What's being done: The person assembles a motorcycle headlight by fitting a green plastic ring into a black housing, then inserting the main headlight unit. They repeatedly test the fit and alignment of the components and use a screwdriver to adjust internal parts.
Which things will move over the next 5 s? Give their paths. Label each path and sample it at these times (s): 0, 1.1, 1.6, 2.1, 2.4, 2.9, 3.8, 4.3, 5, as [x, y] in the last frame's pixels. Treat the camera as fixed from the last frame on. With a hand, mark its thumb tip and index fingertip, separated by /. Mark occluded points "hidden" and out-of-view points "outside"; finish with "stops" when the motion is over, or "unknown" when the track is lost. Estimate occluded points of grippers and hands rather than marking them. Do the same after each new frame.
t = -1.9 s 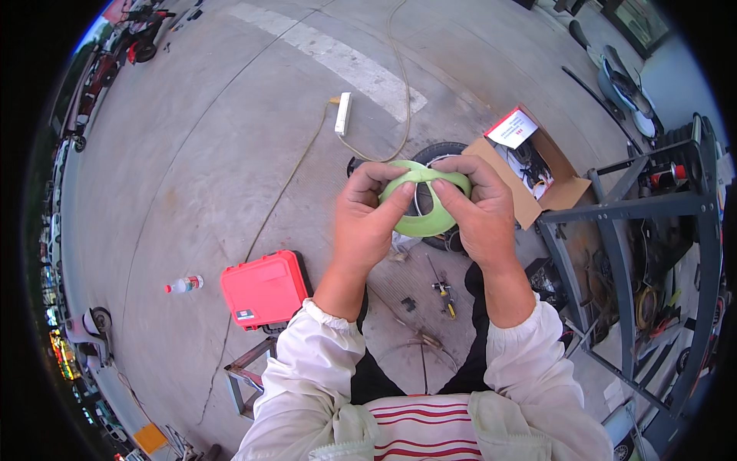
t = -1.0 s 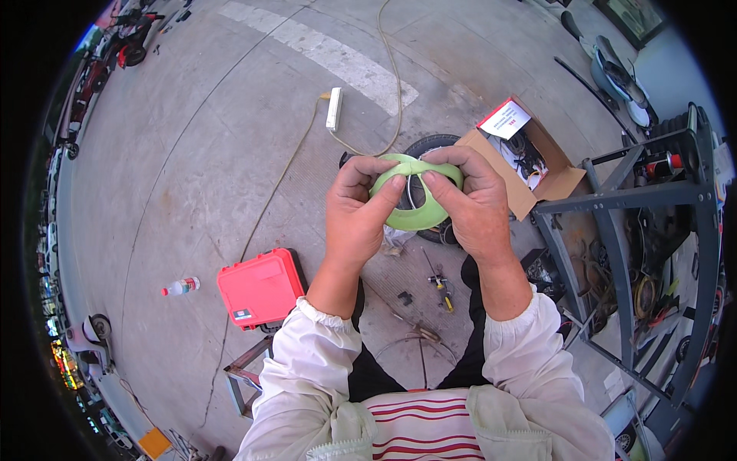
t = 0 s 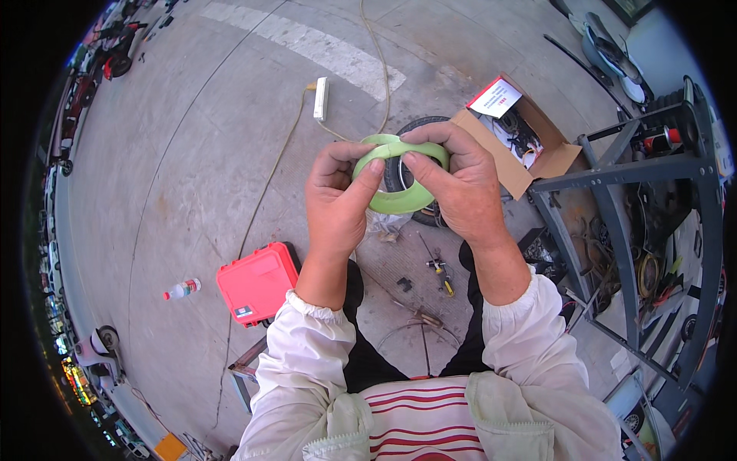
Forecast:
right hand: [408, 159]/[409, 142] [407, 160]/[407, 142] [407, 159]/[408, 142] [406, 161]/[406, 143] [408, 156]/[408, 139] [423, 152]/[422, 134] [411, 155]/[410, 140] stops

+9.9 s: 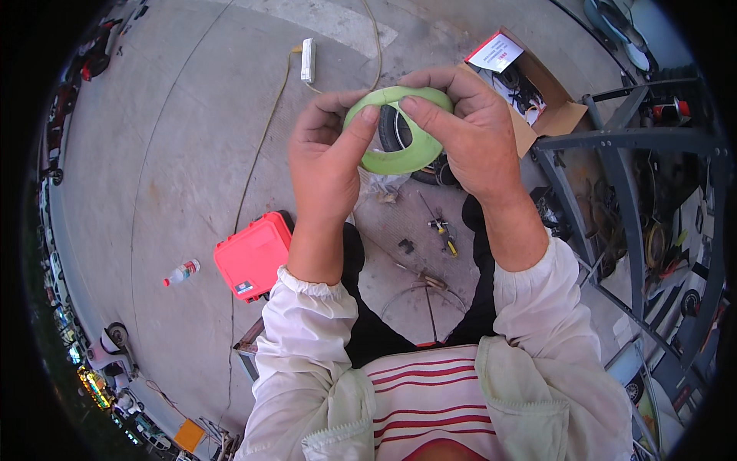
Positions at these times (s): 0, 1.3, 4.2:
left hand: [371, 112]/[364, 94] [384, 108]/[375, 91] [386, 106]/[375, 92]

